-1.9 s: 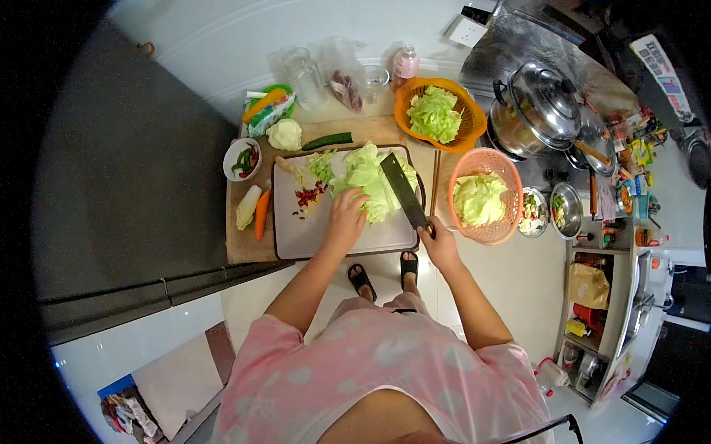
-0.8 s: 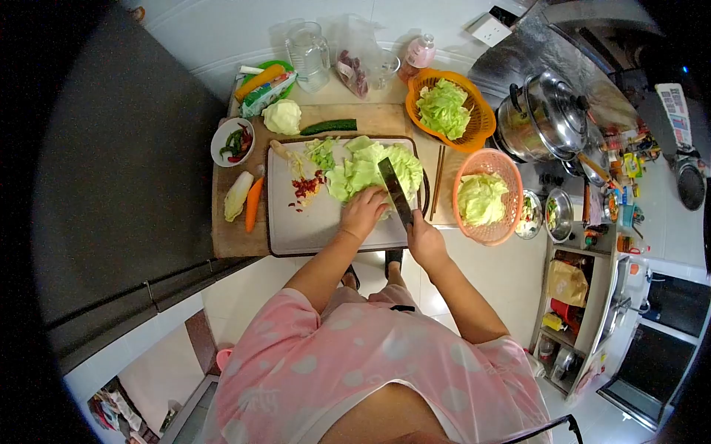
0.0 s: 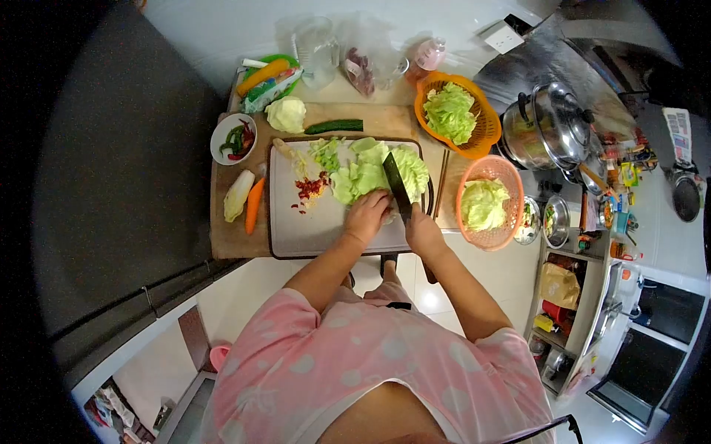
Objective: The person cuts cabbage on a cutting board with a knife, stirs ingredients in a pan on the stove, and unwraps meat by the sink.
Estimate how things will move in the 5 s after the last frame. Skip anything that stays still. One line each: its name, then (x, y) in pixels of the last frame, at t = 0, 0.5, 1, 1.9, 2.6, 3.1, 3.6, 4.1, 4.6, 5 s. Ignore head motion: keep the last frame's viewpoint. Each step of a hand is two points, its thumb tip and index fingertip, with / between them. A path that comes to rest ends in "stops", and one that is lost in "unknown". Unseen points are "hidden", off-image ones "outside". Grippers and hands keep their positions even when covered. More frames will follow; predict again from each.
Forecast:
cleaver with wooden handle: (399, 191) (404, 192) (411, 172) (378, 158) (443, 223) (449, 250) (454, 258) (443, 238) (443, 210) (432, 206)
bunch of green cabbage leaves: (374, 173) (373, 178) (380, 191) (389, 179) (392, 187) (399, 184) (409, 181) (407, 196) (396, 205) (392, 203)
left hand: (387, 211)/(387, 201) (388, 217)/(390, 206) (388, 192)/(387, 172) (370, 191)/(372, 173) (354, 222)/(397, 215) (372, 207)/(403, 203) (387, 191)/(431, 184) (403, 211)/(412, 169) (392, 210)/(406, 171) (393, 217)/(402, 189)
right hand: (412, 222)/(413, 213) (411, 214)/(417, 203) (419, 199)/(427, 187) (389, 187)/(392, 178) (436, 242)/(441, 239) (441, 267)/(444, 264) (445, 276)/(447, 274) (438, 257)/(439, 256) (440, 239)/(446, 238) (432, 235)/(438, 232)

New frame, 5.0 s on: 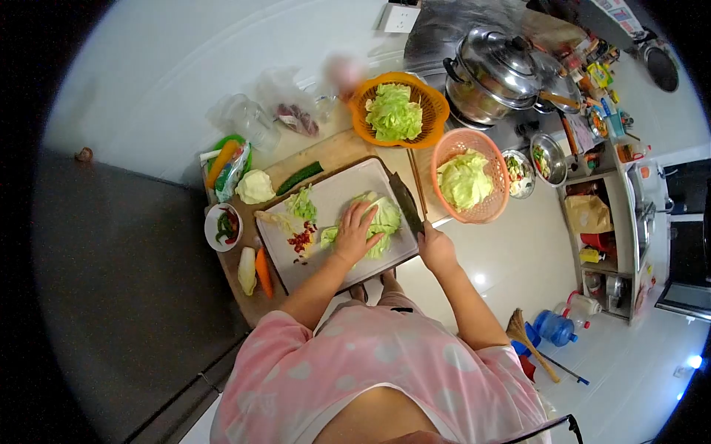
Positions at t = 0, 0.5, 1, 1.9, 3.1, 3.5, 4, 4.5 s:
cleaver with wooden handle: (409, 209) (392, 210) (378, 201) (381, 220) (376, 214) (358, 238) (352, 231) (416, 244)
bunch of green cabbage leaves: (372, 223) (367, 224) (364, 224) (365, 228) (353, 231) (369, 219) stops
left hand: (380, 234)/(375, 207) (380, 232)/(374, 209) (379, 231)/(371, 213) (367, 243)/(358, 219) (336, 234)/(322, 217) (350, 255)/(340, 234) (346, 255)/(346, 243) (356, 215)/(358, 199)
right hand: (420, 236)/(425, 230) (408, 237)/(413, 227) (402, 230)/(400, 216) (396, 243)/(403, 230) (388, 239)/(396, 225) (370, 259)/(376, 249) (367, 257)/(371, 247) (413, 259)/(417, 256)

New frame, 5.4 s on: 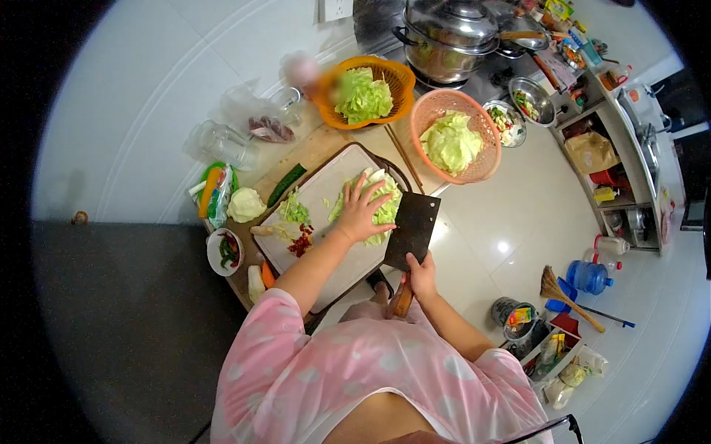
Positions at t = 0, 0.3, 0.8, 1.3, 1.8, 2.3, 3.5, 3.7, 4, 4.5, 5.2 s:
cleaver with wooden handle: (411, 236) (400, 225) (380, 210) (383, 137) (373, 80) (408, 70) (412, 198) (418, 200) (425, 206) (415, 187) (371, 181)
bunch of green cabbage leaves: (375, 204) (373, 205) (372, 193) (370, 132) (352, 90) (362, 93) stops
left hand: (391, 227)/(390, 196) (393, 224)/(389, 193) (385, 201)/(374, 179) (387, 132)/(368, 110) (362, 80)/(346, 74) (376, 90)/(356, 70) (347, 207)/(348, 203) (346, 181)/(343, 174) (376, 208)/(374, 201) (353, 181)/(354, 180) (366, 100)/(367, 95)
right hand: (408, 253)/(411, 248) (389, 245)/(393, 236) (375, 229)/(376, 216) (382, 165)/(377, 153) (374, 94)/(371, 94) (417, 94)/(414, 88) (426, 217)/(425, 207) (430, 219)/(429, 209) (435, 225)/(433, 215) (427, 207)/(423, 197) (393, 205)/(384, 197)

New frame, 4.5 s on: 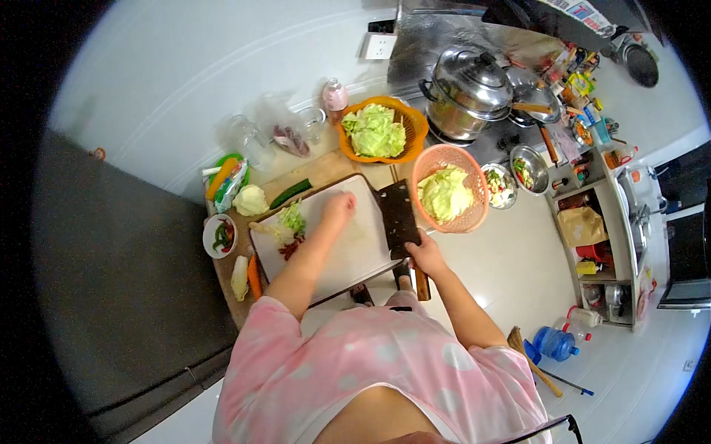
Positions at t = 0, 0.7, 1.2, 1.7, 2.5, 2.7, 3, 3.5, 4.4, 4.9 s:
cleaver with wooden handle: (401, 224) (364, 212) stops
bunch of pale cabbage leaves: (446, 193) (446, 193) (436, 195) (434, 195) (444, 191) (441, 188) (426, 185) (408, 173) (410, 179) (427, 169)
left hand: (351, 207)/(352, 206) (380, 140)/(383, 135) (399, 178)/(401, 168) (419, 190)/(417, 183) (439, 175)/(434, 172) (454, 163)/(443, 171) (443, 170)/(432, 176) (429, 166)/(423, 161) (428, 168)/(424, 169) (435, 171)/(441, 169)
right hand: (408, 244)/(407, 235) (380, 236)/(374, 227) (447, 207)/(457, 180) (459, 204)/(464, 188) (478, 162)/(479, 164) (467, 163)/(463, 171) (464, 174)/(458, 175) (454, 205)/(455, 185) (489, 175)/(490, 156) (459, 167)/(468, 166)

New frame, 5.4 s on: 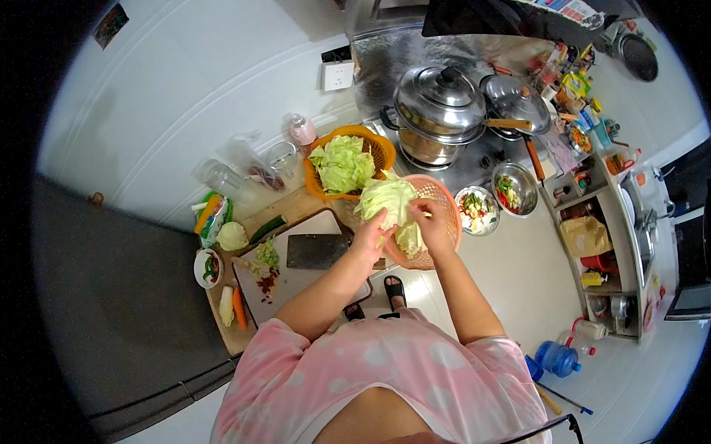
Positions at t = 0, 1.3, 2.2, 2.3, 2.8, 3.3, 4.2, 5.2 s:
cleaver with wooden handle: (319, 252) (356, 259) (358, 258) (355, 260) (341, 257) (338, 256) (328, 259) (312, 270)
bunch of pale cabbage leaves: (388, 200) (296, 251) (318, 262) (321, 259) (313, 254) stops
left hand: (384, 208)/(384, 204) (294, 266)/(296, 263) (318, 288)/(314, 269) (323, 283)/(320, 265) (325, 268)/(320, 249) (320, 270)/(322, 256) (322, 276)/(314, 263) (321, 275)/(313, 264)
right hand: (407, 212)/(414, 202) (375, 288)/(374, 269) (380, 283)/(377, 268) (379, 285)/(375, 269) (363, 280)/(361, 265) (360, 282)/(360, 268) (350, 286)/(354, 279) (337, 297)/(339, 286)

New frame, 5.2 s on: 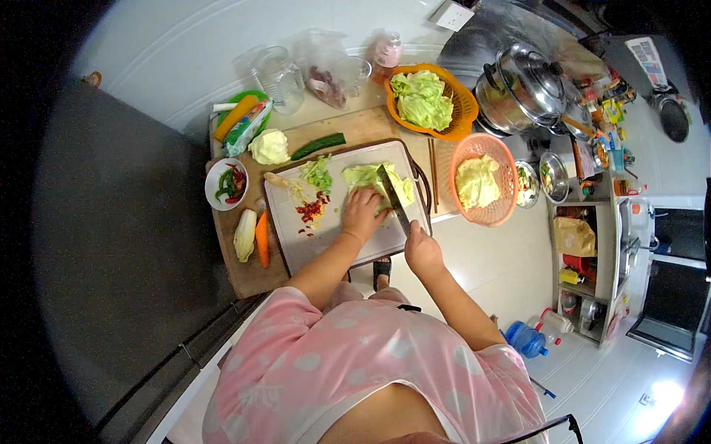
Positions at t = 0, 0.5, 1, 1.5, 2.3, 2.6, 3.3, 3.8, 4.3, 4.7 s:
cleaver with wooden handle: (396, 203) (392, 196) (390, 192) (394, 194) (376, 180) (415, 187) (456, 230) (456, 241) (427, 207) (419, 199)
bunch of pale cabbage leaves: (375, 186) (375, 184) (373, 182) (374, 184) (367, 192) (371, 209) (400, 187) (399, 186) (383, 206) (379, 208)
left hand: (384, 210)/(378, 196) (383, 211)/(379, 200) (383, 211)/(379, 201) (386, 215)/(382, 202) (381, 228)/(376, 214) (368, 231)/(385, 207) (383, 208)/(413, 193) (398, 206)/(421, 182) (404, 221)/(390, 180) (387, 220)/(385, 199)
right hand: (410, 238)/(414, 226) (409, 230)/(410, 218) (410, 223)/(409, 213) (409, 223)/(414, 212) (396, 204)/(398, 197) (424, 215)/(428, 208) (451, 254)/(456, 250) (451, 266)/(456, 261) (436, 236)/(440, 226) (433, 230)/(435, 218)

